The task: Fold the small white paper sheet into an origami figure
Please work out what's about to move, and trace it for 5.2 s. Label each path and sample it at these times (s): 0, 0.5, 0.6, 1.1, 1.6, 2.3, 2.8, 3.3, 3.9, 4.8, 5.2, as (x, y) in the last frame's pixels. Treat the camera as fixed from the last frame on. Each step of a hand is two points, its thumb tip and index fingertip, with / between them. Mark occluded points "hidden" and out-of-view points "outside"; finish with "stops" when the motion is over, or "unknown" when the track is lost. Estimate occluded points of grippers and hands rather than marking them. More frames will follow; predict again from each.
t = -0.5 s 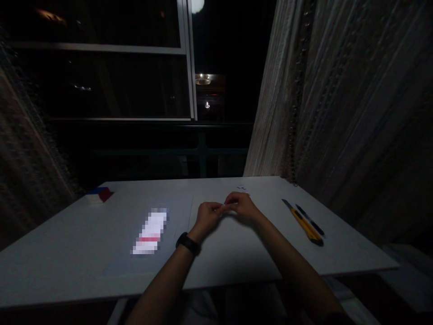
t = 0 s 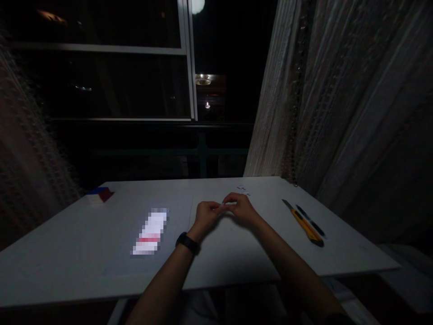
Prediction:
right hand: (223, 206)/(223, 206) (225, 202)/(227, 205) (224, 202)/(227, 205) (224, 207)/(224, 201) (225, 206)/(225, 199) (227, 198)/(227, 196) (224, 206)/(225, 199) (225, 212)/(223, 203) (228, 208)/(228, 204) (226, 211)/(228, 206) (225, 207)/(225, 203)

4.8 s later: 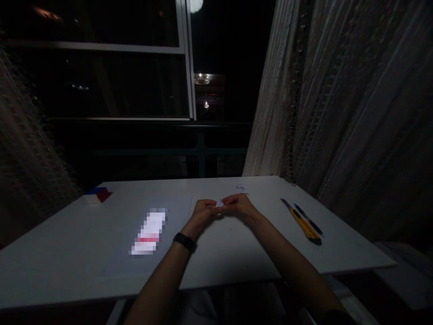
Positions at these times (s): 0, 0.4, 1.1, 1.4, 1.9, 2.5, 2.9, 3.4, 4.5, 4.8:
small white folded paper: (220, 204) (218, 204) (214, 201) stops
left hand: (226, 210)/(221, 207) (223, 209)/(220, 206) (221, 205)/(216, 200) (220, 206)/(215, 200) (218, 206)/(215, 202) (218, 205)/(216, 203) (217, 207)/(216, 202) stops
right hand: (223, 210)/(225, 205) (222, 206)/(222, 202) (221, 202)/(221, 201) (220, 204)/(219, 201) (222, 203)/(218, 204) (223, 204)/(217, 204) (220, 202)/(219, 199) (219, 205)/(215, 206) (220, 205)/(220, 205) (219, 205)/(220, 204)

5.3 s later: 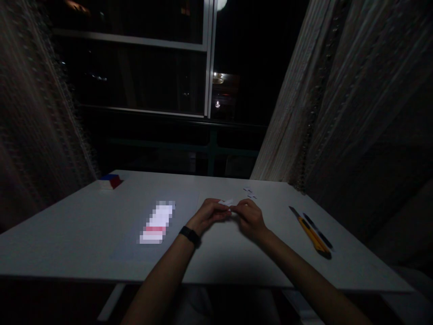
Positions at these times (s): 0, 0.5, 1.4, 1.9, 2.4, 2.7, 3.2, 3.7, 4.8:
small white folded paper: (227, 202) (225, 205) (228, 201) (228, 201) (229, 208) (232, 209) (233, 211) (233, 212) hidden
left hand: (228, 210)/(229, 206) (231, 204)/(229, 205) (231, 201)/(231, 196) (234, 201)/(231, 195) (234, 202)/(230, 206) (236, 204)/(233, 208) (239, 207)/(237, 210) (237, 207)/(235, 210) (242, 209)/(239, 211)
right hand: (240, 213)/(229, 209) (237, 213)/(228, 209) (234, 204)/(233, 211) (234, 206)/(234, 212) (232, 210)/(233, 214) (231, 212)/(231, 216) (234, 213)/(236, 218) (231, 215)/(238, 218) (233, 218)/(238, 217)

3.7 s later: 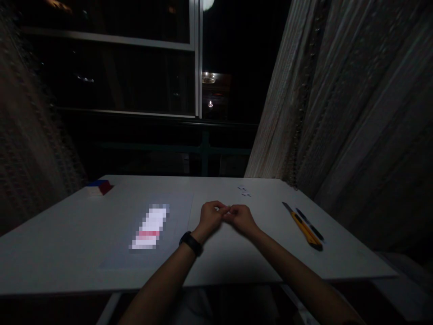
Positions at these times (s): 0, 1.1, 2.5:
right hand: (224, 216)/(231, 218) (226, 218)/(231, 217) (240, 195)/(234, 207)

